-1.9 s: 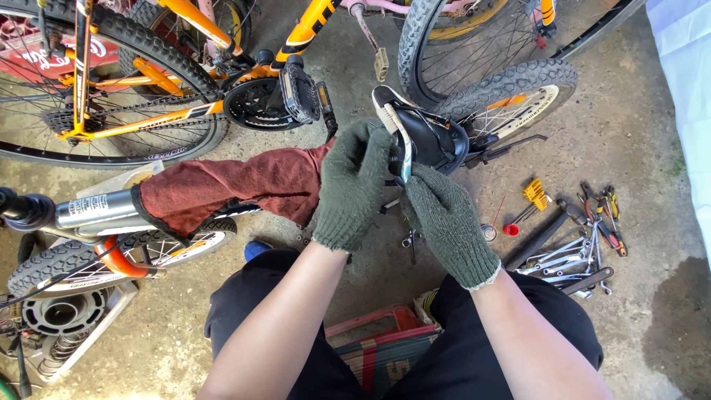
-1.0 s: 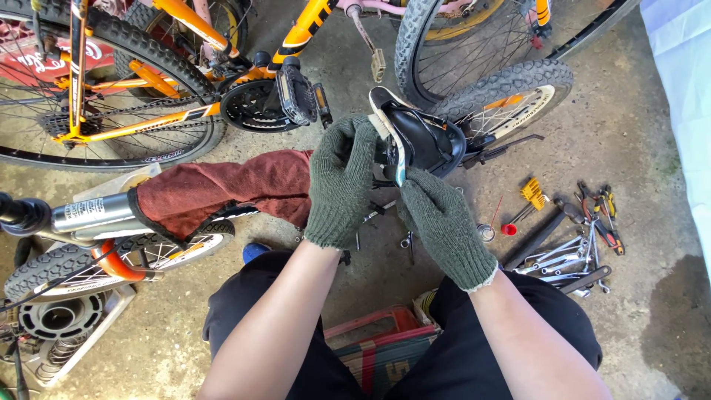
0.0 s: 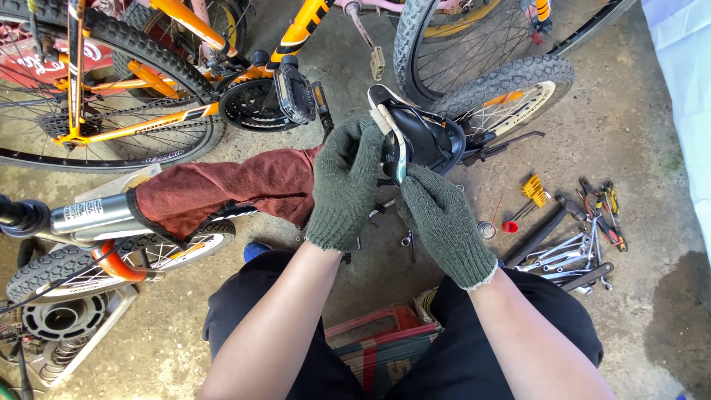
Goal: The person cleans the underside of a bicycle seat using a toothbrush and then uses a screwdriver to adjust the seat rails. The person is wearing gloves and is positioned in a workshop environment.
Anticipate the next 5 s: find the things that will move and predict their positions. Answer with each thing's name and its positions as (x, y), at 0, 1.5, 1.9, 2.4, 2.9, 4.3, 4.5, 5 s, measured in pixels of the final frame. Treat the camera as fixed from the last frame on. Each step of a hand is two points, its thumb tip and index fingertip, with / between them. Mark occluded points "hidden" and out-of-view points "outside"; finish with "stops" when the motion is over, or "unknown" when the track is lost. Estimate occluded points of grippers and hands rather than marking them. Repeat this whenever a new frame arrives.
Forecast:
left hand: (380, 124)/(380, 136) (379, 128)/(384, 135) (374, 127)/(379, 136) (390, 139)/(386, 143) (348, 122)/(353, 130) (354, 122)/(356, 130) (374, 126)/(372, 133) (365, 126)/(363, 136)
right hand: (411, 183)/(407, 168) (415, 182)/(423, 162) (415, 191)/(415, 170) (425, 180)/(416, 177) (408, 182)/(399, 187) (413, 192)/(394, 189) (441, 174)/(411, 192) (414, 188)/(412, 184)

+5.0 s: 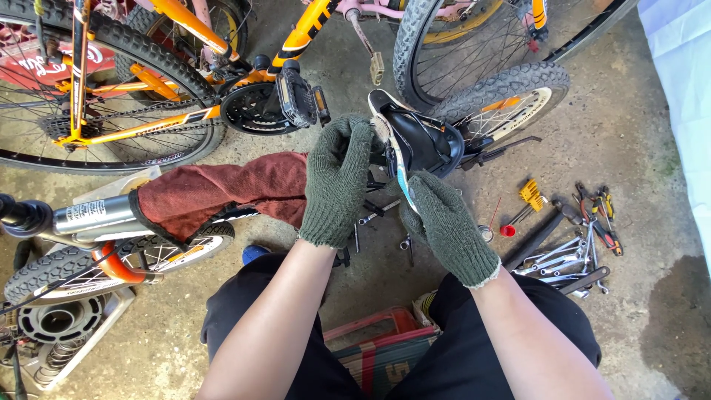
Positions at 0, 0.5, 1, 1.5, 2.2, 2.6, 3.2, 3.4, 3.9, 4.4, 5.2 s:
white and teal toothbrush: (401, 173) (403, 169) (405, 168) (402, 174) (401, 173) (410, 165) (401, 172) (398, 178) (399, 170) (405, 166) (415, 162)
left hand: (369, 125)/(368, 136) (378, 129)/(374, 137) (378, 130)/(372, 136) (360, 121)/(363, 128) (369, 124)/(368, 129) (380, 131)/(375, 139) (369, 125)/(371, 129) (355, 119)/(356, 124) (367, 123)/(368, 125) (375, 128)/(378, 134) (376, 131)/(375, 138)
right hand: (415, 188)/(413, 184) (417, 184)/(402, 185) (418, 184)/(401, 184) (413, 188)/(389, 194) (415, 187)/(413, 180) (421, 180)/(398, 182) (416, 188)/(413, 181) (410, 190)/(405, 186) (412, 186)/(409, 175) (406, 176)/(415, 162) (414, 171)/(420, 160)

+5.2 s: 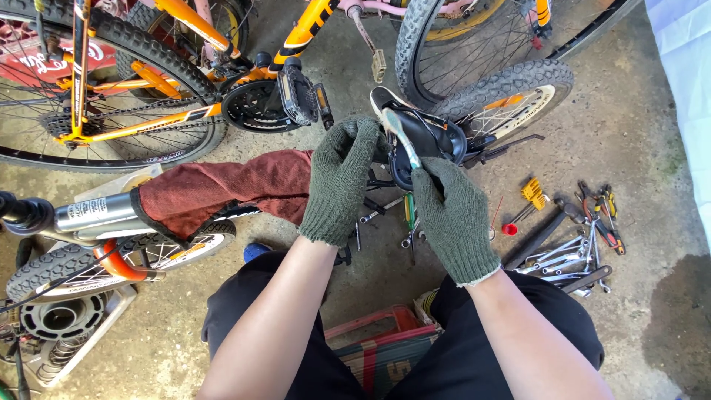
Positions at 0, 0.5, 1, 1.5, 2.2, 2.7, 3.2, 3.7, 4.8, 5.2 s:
white and teal toothbrush: (413, 160) (403, 167) (400, 171) (402, 169) (398, 178) (372, 220) (374, 242) (389, 242) (389, 257) (389, 257)
left hand: (374, 129)/(373, 136) (364, 130)/(358, 132) (354, 130)/(348, 125) (368, 127)/(357, 109) (331, 114)/(332, 97) (332, 114)/(329, 94) (360, 125)/(362, 115) (377, 127)/(368, 112) (401, 132)/(398, 112) (401, 131)/(402, 117)
right hand: (413, 169)/(418, 158) (404, 176)/(410, 170) (400, 183)/(406, 173) (405, 182)/(409, 168) (404, 193)/(409, 176) (383, 231)/(382, 209) (385, 241)/(391, 232) (397, 246)/(400, 237) (401, 217)/(404, 202) (400, 216)/(403, 202)

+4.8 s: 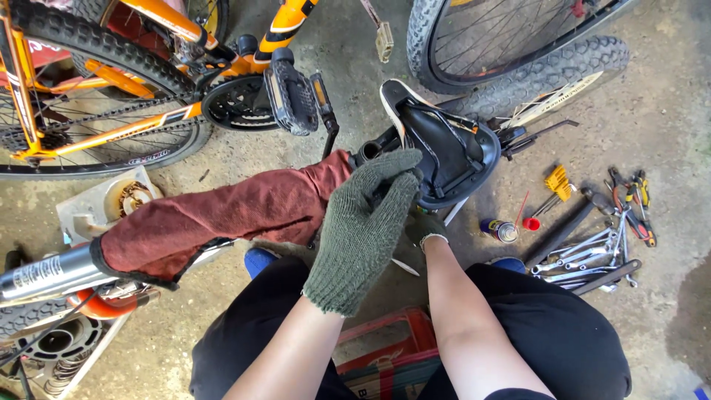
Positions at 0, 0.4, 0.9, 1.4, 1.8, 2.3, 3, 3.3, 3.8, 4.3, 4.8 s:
green and yellow screwdriver: hidden hidden hidden hidden (435, 239) (430, 310) hidden hidden hidden hidden hidden
left hand: (416, 182)/(411, 152) (415, 178)/(416, 156) (432, 188)/(430, 170) (428, 193)/(429, 163) (422, 187)/(421, 172) (420, 203)/(423, 187) (413, 226)/(410, 192) (409, 229)/(398, 176) (423, 231)/(408, 176) (403, 200)/(395, 169) (407, 209)/(402, 177)
right hand: (408, 215)/(411, 197) (407, 218)/(410, 201) (414, 234)/(415, 221) (393, 198)/(394, 191) (404, 198)/(404, 195) (420, 247)/(415, 236) (417, 234)/(424, 206) (425, 235)/(428, 210) (430, 240)/(434, 213) (429, 211)/(442, 182) (424, 213)/(429, 173)

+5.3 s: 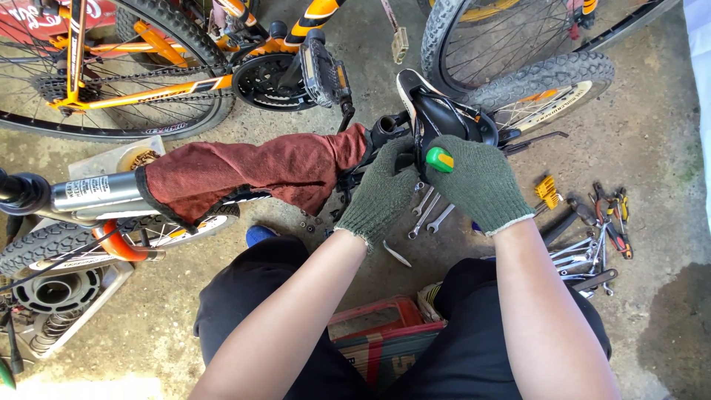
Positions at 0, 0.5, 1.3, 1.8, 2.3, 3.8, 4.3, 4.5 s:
green and yellow screwdriver: (437, 160) (436, 162) (437, 161) (442, 158) (483, 120) (492, 99) stops
left hand: (415, 166)/(417, 140) (418, 168)/(420, 142) (419, 174)/(415, 151) (421, 177)/(416, 152) (426, 172)/(416, 144) (407, 175)/(416, 161) stops
right hand: (432, 171)/(433, 159) (422, 173)/(429, 151) (422, 178)/(427, 155) (427, 173)/(431, 146) (456, 131)/(471, 95) (498, 85)/(538, 39) stops

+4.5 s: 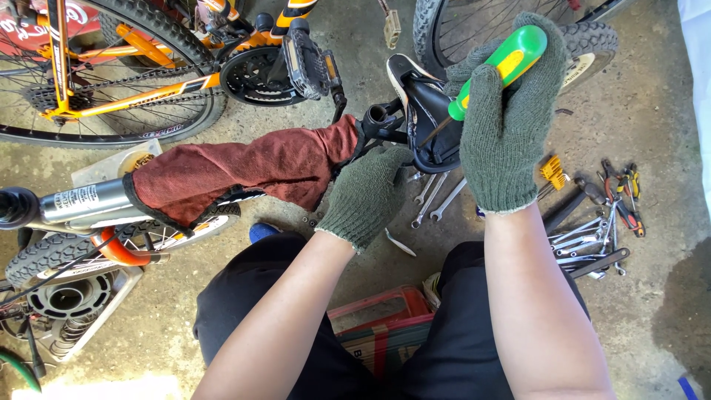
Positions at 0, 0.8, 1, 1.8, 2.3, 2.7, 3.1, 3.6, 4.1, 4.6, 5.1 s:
green and yellow screwdriver: (478, 90) (474, 92) (467, 93) (468, 95) (471, 92) (490, 94) (496, 95) (499, 95) (501, 95) (506, 94) (497, 92)
left hand: (398, 171)/(408, 159) (397, 168)/(407, 154) (395, 157)/(405, 138) (412, 148)/(418, 123) (421, 140)/(430, 117) (415, 159)/(417, 142) (419, 155)/(410, 153) (409, 149)/(408, 147) (412, 148)/(408, 148) (397, 130)/(404, 113) (404, 136)/(409, 121)
right hand: (482, 71)/(524, 22) (475, 79)/(514, 27) (465, 78)/(506, 29) (467, 83)/(511, 33) (456, 80)/(507, 40) (490, 74)/(545, 31) (492, 79)/(548, 37) (494, 80)/(549, 40) (496, 77)/(551, 39) (507, 77)/(572, 35) (500, 72)/(557, 37)

